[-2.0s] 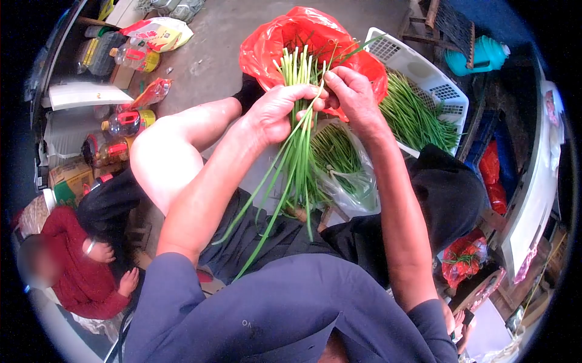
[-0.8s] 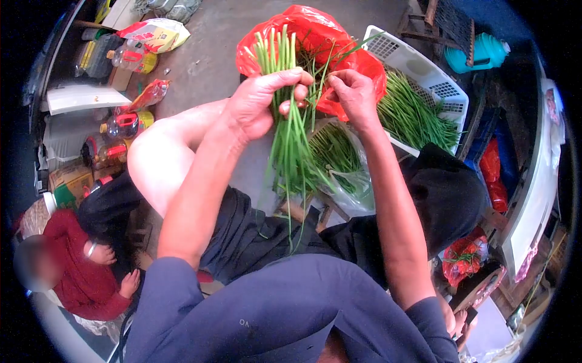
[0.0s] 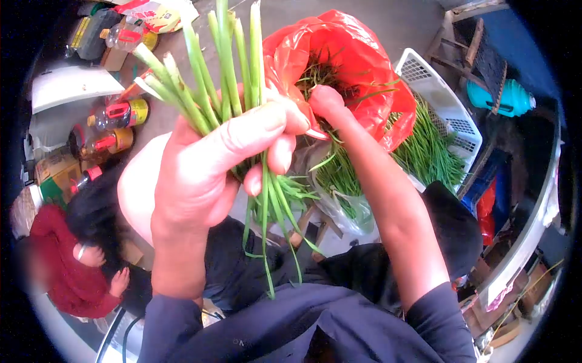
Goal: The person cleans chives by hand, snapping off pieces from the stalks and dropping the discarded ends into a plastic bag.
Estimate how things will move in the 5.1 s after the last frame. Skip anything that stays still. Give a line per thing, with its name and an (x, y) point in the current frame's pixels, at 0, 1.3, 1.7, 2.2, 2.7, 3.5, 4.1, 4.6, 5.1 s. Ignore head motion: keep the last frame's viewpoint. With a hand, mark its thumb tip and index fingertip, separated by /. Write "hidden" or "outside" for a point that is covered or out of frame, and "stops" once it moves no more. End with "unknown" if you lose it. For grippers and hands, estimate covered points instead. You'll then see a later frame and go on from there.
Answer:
bunch of green chives: (247, 145) (277, 153) (275, 167) (290, 167) (292, 192) (333, 216) (328, 211) (329, 209) (319, 195)
single chive stalk: hidden hidden hidden hidden (351, 196) (347, 213) (342, 210) (339, 213) (340, 199)
left hand: (265, 105)/(294, 120) (253, 67)/(287, 70) (258, 80)/(295, 87) (281, 84)/(317, 94) (317, 121)/(325, 123) (376, 200)/(375, 195) (378, 192)/(377, 183) (370, 183)/(370, 182) (354, 147)/(361, 150)
right hand: (312, 100)/(316, 101) (338, 144)/(342, 133) (345, 151)/(349, 143) (338, 149)/(341, 138) (348, 180)/(352, 181) (399, 164)/(386, 166) (390, 161)/(378, 175) (408, 145)/(391, 161) (347, 166)/(348, 167)

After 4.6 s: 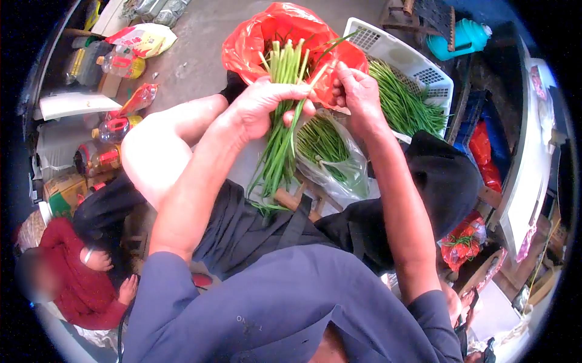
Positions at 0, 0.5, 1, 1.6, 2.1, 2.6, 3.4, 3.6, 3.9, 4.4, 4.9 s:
bunch of green chives: (283, 123) (262, 98) (257, 84) (262, 103) (283, 125) (288, 122) (280, 120) (272, 119) (268, 112) (277, 112) (278, 113)
single chive stalk: (294, 125) (280, 99) (267, 80) (273, 95) hidden hidden hidden hidden hidden hidden hidden
single chive stalk: hidden hidden hidden (325, 134) (310, 125) (314, 129) (294, 122) (286, 119) (285, 112) (292, 113) (292, 115)
left hand: (308, 87)/(313, 94) (274, 54)/(286, 60) (276, 62)/(280, 56) (282, 68)/(284, 62) (314, 100)/(314, 93) (319, 95)/(324, 93) (306, 89)/(308, 90) (296, 86)/(297, 89) (287, 77)/(289, 80) (296, 76)/(299, 76) (301, 78)/(304, 76)
right hand: (341, 63)/(335, 83) (324, 132)/(326, 133) (311, 124)/(313, 114) (322, 115)/(324, 117) (336, 83)/(328, 85) (331, 76)/(320, 79) (318, 81)/(317, 84) (331, 64)/(329, 69) (326, 26)/(323, 28) (302, 61)/(296, 67) (305, 65)/(299, 72)

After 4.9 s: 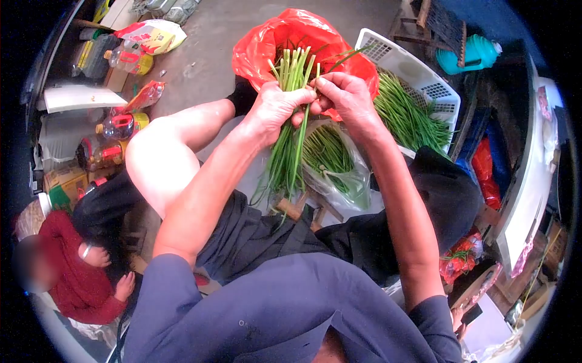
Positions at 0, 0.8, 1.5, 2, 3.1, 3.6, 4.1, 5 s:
bunch of green chives: (289, 127) (289, 126) (281, 121) (277, 122) (279, 124) (280, 124) (277, 123) (272, 119)
single chive stalk: (303, 130) (303, 130) (295, 128) (289, 126) (290, 127) (289, 127) (285, 126) hidden
left hand: (315, 93)/(317, 91) (310, 88)/(314, 89) (302, 89)/(307, 94) (293, 92)/(296, 95) (306, 89)/(303, 90) (304, 88)/(303, 91) (295, 89)/(295, 90) (284, 74)/(290, 78)
right hand: (319, 79)/(312, 86) (321, 73)/(315, 83) (318, 81)/(319, 88) (344, 56)/(339, 62) (309, 70)/(308, 80) (309, 72)/(307, 82) (318, 64)/(318, 69) (344, 104)/(350, 116)

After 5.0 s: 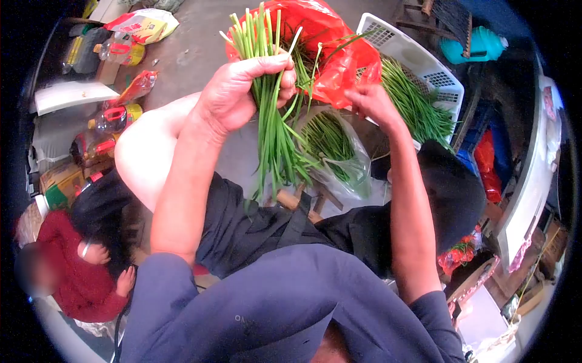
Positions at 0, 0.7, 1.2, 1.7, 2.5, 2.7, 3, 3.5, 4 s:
bunch of green chives: (268, 109) (270, 89) (267, 100) (274, 118) (294, 134) (296, 134) (295, 133) (283, 133) (186, 95)
single chive stalk: hidden hidden hidden (345, 145) (314, 145) (308, 143) (303, 143) (290, 142) (194, 101)
left hand: (281, 60)/(288, 64) (287, 55)/(283, 61) (285, 56)/(283, 59) (303, 83)/(304, 85) (331, 109)/(334, 105) (329, 108)/(332, 104) (326, 108)/(330, 108) (314, 101)/(319, 103) (183, 40)/(203, 35)
right hand: (345, 91)/(352, 103) (316, 121)/(319, 109) (330, 122)/(333, 120) (346, 116)/(347, 120) (340, 87)/(336, 95) (347, 80)/(343, 87) (357, 75)/(352, 79) (350, 71)/(341, 84) (311, 72)/(325, 67)

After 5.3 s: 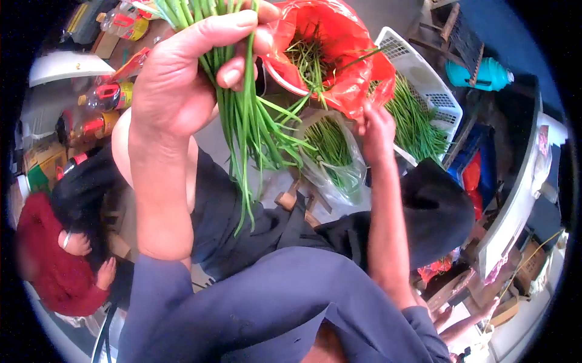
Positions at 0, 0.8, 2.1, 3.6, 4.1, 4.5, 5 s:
bunch of green chives: (235, 91) (260, 64) (313, 138) (319, 137) (316, 135) (316, 136) (305, 108)
single chive stalk: hidden hidden (349, 157) (313, 162) (315, 162) (312, 163) (313, 152)
left hand: (238, 18)/(274, 14) (269, 15)/(282, 23) (358, 128)/(355, 118) (360, 123)/(355, 116) (360, 120)/(355, 114) (358, 122)/(354, 112) (339, 71)/(340, 66)
right hand: (365, 106)/(360, 103) (317, 128)/(323, 123) (388, 105)/(374, 113) (372, 92)/(363, 107) (365, 91)/(358, 103) (367, 94)/(366, 107) (341, 123)/(343, 125)

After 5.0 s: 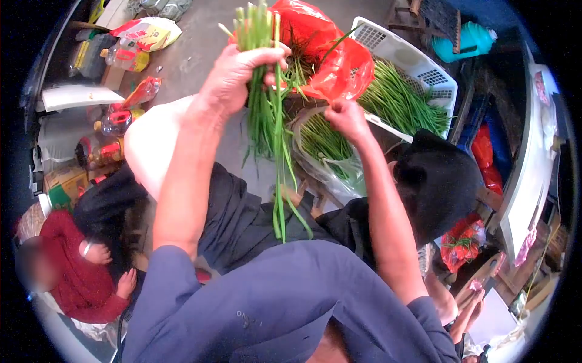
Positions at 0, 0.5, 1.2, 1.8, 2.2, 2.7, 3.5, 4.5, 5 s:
bunch of green chives: (263, 91) (231, 77) (240, 88) (289, 119) (288, 116) (284, 115) (280, 114) stops
single chive stalk: (278, 127) (252, 100) hidden hidden hidden hidden hidden hidden hidden
single chive stalk: hidden hidden (318, 138) (322, 124) (314, 119) (301, 119) (299, 117) (296, 118) (290, 122)
left hand: (281, 53)/(285, 50) (227, 32)/(242, 32) (267, 50)/(267, 54) (328, 102)/(333, 92) (321, 97)/(321, 92) (317, 93)/(317, 91) (310, 94)/(309, 92) (313, 85)/(311, 85) (306, 87)/(312, 92)
right hand: (326, 112)/(329, 114) (307, 132)/(311, 125) (323, 99)/(319, 113) (345, 71)/(327, 84) (354, 69)/(336, 79) (328, 81)/(324, 90) (363, 67)/(360, 70) (320, 72)/(315, 78) (329, 69)/(324, 75)

